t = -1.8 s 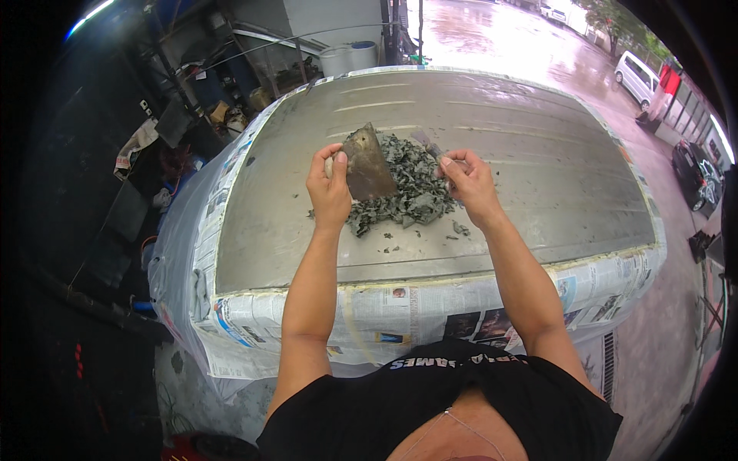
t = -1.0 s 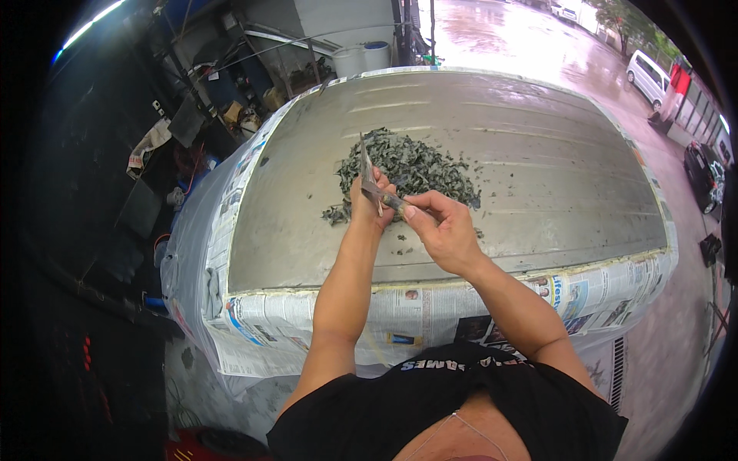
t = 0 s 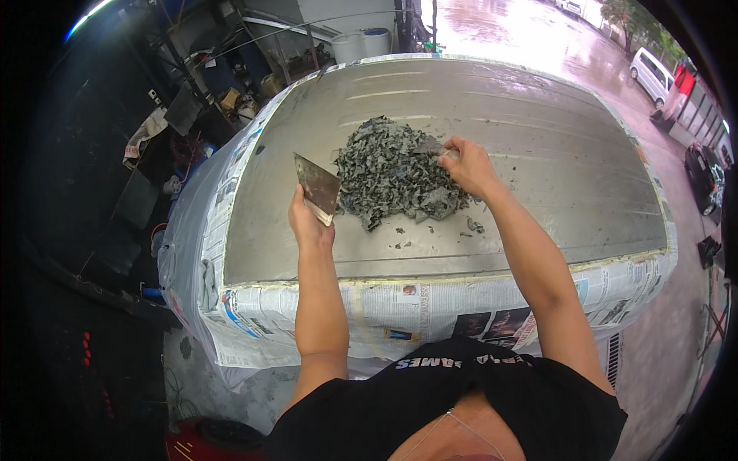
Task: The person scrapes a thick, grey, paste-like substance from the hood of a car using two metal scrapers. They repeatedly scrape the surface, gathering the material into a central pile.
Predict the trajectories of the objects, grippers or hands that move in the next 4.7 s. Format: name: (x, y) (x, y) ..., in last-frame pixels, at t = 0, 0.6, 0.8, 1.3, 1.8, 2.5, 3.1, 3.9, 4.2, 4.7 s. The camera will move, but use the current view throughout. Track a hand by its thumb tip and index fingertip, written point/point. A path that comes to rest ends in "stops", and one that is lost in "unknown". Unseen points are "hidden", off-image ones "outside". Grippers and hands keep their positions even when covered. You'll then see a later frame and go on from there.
wide metal scraper with white grip: (317, 188) (361, 170) (380, 172) (382, 187) (397, 175) (394, 174) (383, 137) (375, 130) (376, 127) (379, 155)
narrow putty knife with wooden handle: (441, 151) (422, 164) (416, 177) (438, 151) (451, 181) (438, 166) (419, 158) (440, 153) (423, 141) (426, 128)
left hand: (299, 184)/(310, 178) (337, 155)/(344, 163) (357, 157)/(363, 165) (364, 165)/(371, 171) (383, 153)/(390, 159) (377, 154)/(386, 159) (372, 111)/(368, 114) (364, 112)/(361, 117) (359, 112)/(360, 116) (355, 124)/(363, 131)
right hand: (442, 157)/(447, 147) (428, 176)/(431, 160) (422, 182)/(426, 167) (452, 143)/(443, 154) (458, 170)/(461, 185) (443, 181)/(440, 162) (434, 170)/(430, 155) (446, 156)/(447, 146) (437, 154)/(435, 143) (437, 146)/(435, 123)

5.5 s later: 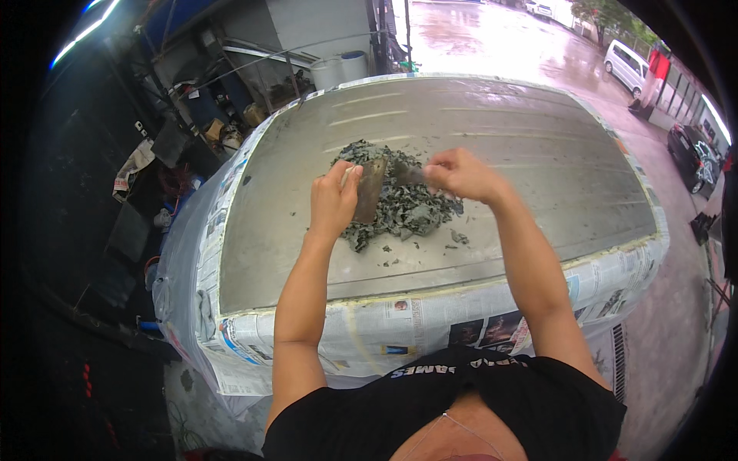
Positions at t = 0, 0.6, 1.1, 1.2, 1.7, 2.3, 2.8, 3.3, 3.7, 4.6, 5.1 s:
wide metal scraper with white grip: (367, 190) (268, 190) (328, 237) (341, 242) (386, 259) (391, 259) (496, 216) (546, 245) (552, 271) (563, 237) (602, 208)
narrow putty knife with wooden handle: (416, 174) (519, 87) (452, 223) (440, 231) (419, 272) (387, 273) (362, 273) (384, 268) (448, 263) (457, 275) (445, 294)
left hand: (362, 167)/(355, 172) (249, 196)/(250, 193) (318, 262)/(329, 251) (334, 268)/(347, 257) (385, 280)/(406, 266) (381, 279)/(389, 267) (382, 289)/(370, 284) (409, 282)/(391, 270) (468, 284)/(451, 272) (472, 288)/(451, 278) (462, 302)/(444, 296)
right hand: (427, 170)/(430, 181) (500, 124)/(493, 115) (455, 233)/(451, 223) (443, 247)/(443, 228) (412, 284)/(420, 260) (404, 291)/(399, 282) (504, 235)/(498, 233) (547, 263)/(550, 256) (565, 280)/(562, 268) (574, 232)/(575, 233) (607, 204)/(611, 201)

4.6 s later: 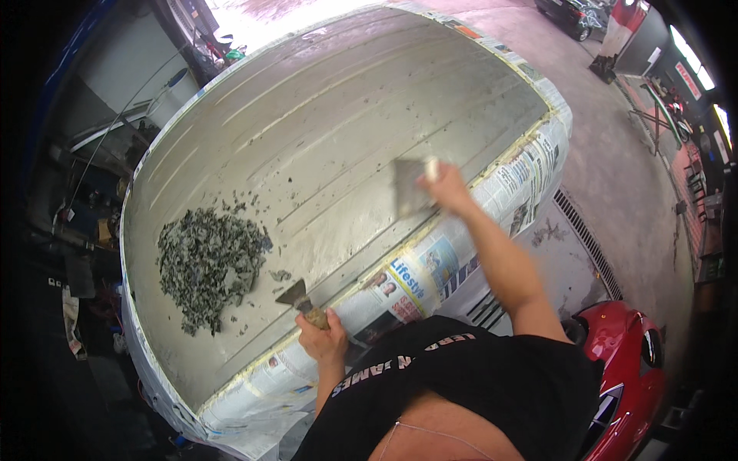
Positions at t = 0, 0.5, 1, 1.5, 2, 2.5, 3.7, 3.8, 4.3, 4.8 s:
wide metal scraper with white grip: (413, 187) (456, 120) (450, 118) (399, 147) (386, 117) (327, 144) (268, 193) (259, 185) (269, 175) (312, 136)
narrow putty knife with wooden handle: (306, 307) (308, 326) (304, 332) (314, 341) (318, 334) (321, 338) (327, 324) (325, 327) stops
left hand: (327, 310)/(303, 311) (329, 324)/(309, 328) (326, 324)/(312, 331) (334, 334)/(321, 340) (336, 329)/(316, 333) (339, 330)/(321, 336) (344, 319)/(323, 324) stops
right hand: (423, 175)/(427, 173) (461, 114)/(466, 106) (449, 112)/(452, 100) (392, 142)/(396, 131) (382, 107)/(382, 99) (327, 139)/(319, 135) (267, 176)/(264, 163) (260, 171)/(257, 159) (270, 159)/(277, 141) (312, 121)/(312, 108)

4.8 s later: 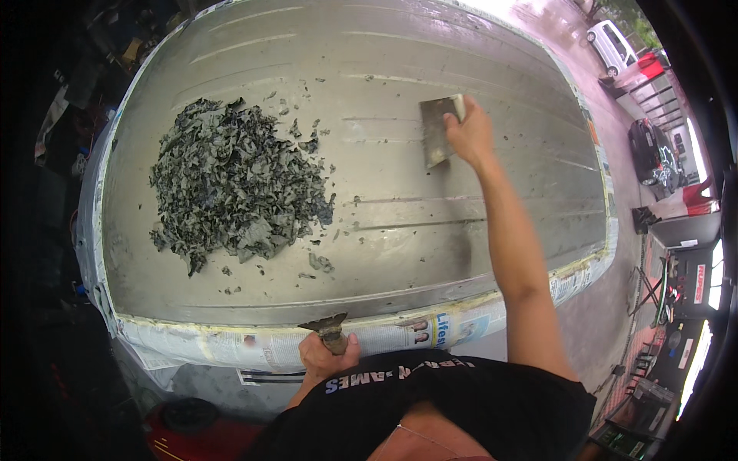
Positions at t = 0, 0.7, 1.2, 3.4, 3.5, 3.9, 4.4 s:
wide metal scraper with white grip: (441, 128) (443, 138) (460, 139) (407, 152) (387, 156) (452, 142) (431, 136)
right hand: (454, 115)/(462, 102) (454, 123)/(463, 112) (465, 125)/(475, 117) (412, 139)/(423, 124) (401, 138)/(413, 124) (456, 132)/(456, 127) (432, 128)/(433, 125)

